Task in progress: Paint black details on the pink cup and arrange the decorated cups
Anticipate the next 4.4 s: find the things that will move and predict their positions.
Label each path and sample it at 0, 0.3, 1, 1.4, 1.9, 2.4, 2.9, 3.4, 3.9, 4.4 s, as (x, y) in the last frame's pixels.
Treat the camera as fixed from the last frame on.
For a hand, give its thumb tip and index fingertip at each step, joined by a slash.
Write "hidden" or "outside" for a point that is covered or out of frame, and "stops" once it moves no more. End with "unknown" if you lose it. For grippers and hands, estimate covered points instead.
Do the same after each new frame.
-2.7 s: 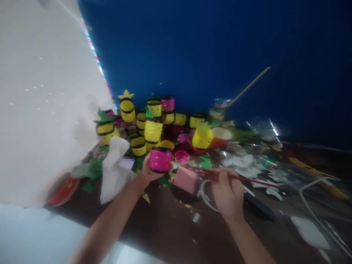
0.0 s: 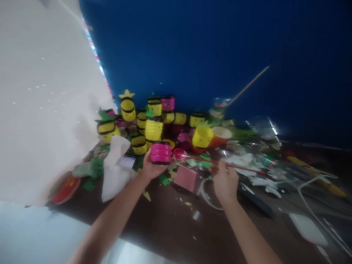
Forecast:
long red paintbrush: (224, 164) (216, 165) (220, 167) (222, 170) (228, 170) (226, 171) (226, 169) (235, 168) (204, 157) (208, 151)
right hand: (223, 157)/(219, 163) (220, 162)/(218, 164) (217, 162)/(215, 165) (216, 165)/(214, 167) (227, 165)/(223, 167) (221, 166)/(216, 169) (222, 163)/(218, 166) (219, 161)/(209, 159) (195, 155)/(190, 157) (197, 151)/(194, 154)

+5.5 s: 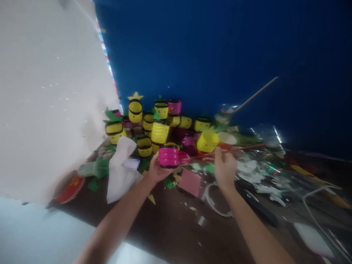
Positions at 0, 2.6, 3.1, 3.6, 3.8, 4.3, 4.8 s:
long red paintbrush: (224, 152) (227, 175) (227, 175) (230, 175) (231, 176) (222, 171) (224, 171)
right hand: (215, 146)/(214, 153) (223, 171)/(219, 171) (225, 171)/(220, 171) (227, 172)/(223, 173) (226, 172)/(222, 172) (227, 168)/(222, 172) (228, 167)/(223, 170)

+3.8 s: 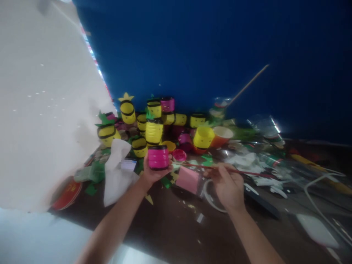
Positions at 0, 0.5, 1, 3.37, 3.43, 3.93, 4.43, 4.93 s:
pink cup with black rims: (158, 158) (160, 158) hidden hidden hidden (188, 175) (179, 163) (167, 154)
long red paintbrush: (224, 170) (216, 166) (218, 165) hidden hidden (219, 146) (230, 147) (228, 171)

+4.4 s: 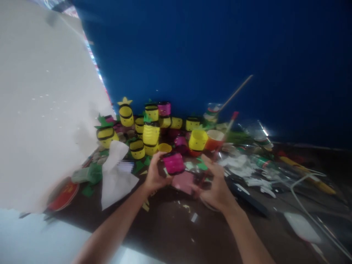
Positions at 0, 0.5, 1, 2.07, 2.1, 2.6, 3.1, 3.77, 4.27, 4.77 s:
pink cup with black rims: (174, 164) (163, 155) (166, 156) (162, 154) (162, 154) (166, 156) (172, 160) stops
long red paintbrush: (220, 148) (219, 171) (204, 150) (206, 144) (206, 144) (226, 156) (238, 168) stops
left hand: (174, 174)/(164, 152) (164, 160)/(146, 145) (161, 158)/(159, 152) (158, 155)/(160, 153) (158, 155)/(160, 153) (164, 160)/(155, 148) (173, 173)/(159, 148) (173, 173)/(164, 151) stops
right hand: (191, 181)/(202, 161) (204, 164)/(200, 162) (192, 150)/(190, 158) (195, 140)/(196, 153) (195, 140)/(195, 153) (223, 150)/(215, 154) (229, 163)/(224, 164) unknown

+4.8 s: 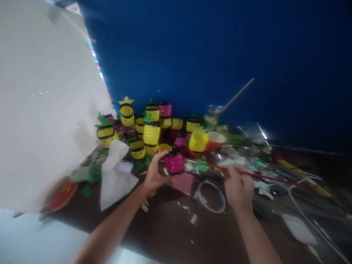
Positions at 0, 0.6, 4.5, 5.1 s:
long red paintbrush: (236, 172) (233, 171) hidden (245, 177)

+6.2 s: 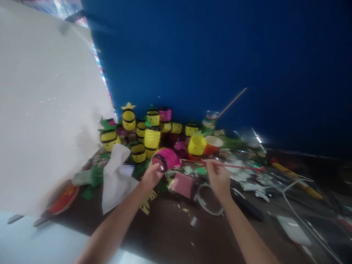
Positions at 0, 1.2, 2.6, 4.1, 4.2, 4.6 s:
long red paintbrush: (221, 164) (206, 149) (201, 146) (231, 191) (230, 197) (228, 198)
right hand: (208, 160)/(203, 161) (193, 149)/(191, 155) (190, 148)/(190, 156) (212, 179)/(215, 180) (208, 181)/(210, 184) (205, 182)/(207, 184)

